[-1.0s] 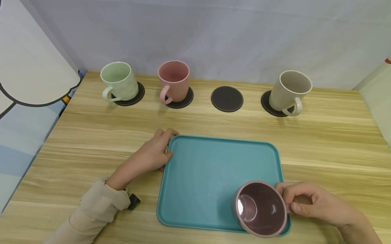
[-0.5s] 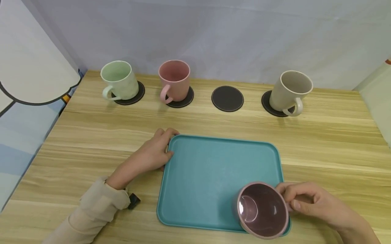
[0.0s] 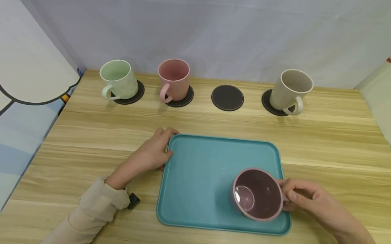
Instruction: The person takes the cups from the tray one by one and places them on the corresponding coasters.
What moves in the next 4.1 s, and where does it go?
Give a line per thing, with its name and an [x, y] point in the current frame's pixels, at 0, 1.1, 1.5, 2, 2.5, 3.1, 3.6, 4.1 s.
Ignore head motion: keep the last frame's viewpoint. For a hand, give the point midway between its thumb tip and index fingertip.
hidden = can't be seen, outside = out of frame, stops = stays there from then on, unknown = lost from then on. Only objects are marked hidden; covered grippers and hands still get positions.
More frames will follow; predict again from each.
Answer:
dark purple mug: [257, 195] [250, 115] [245, 97] [242, 82] [236, 84] [233, 85] [233, 85] hidden
right hand: [277, 192] [264, 129] [256, 110] [247, 96] [238, 97] [235, 99] [232, 101] unknown

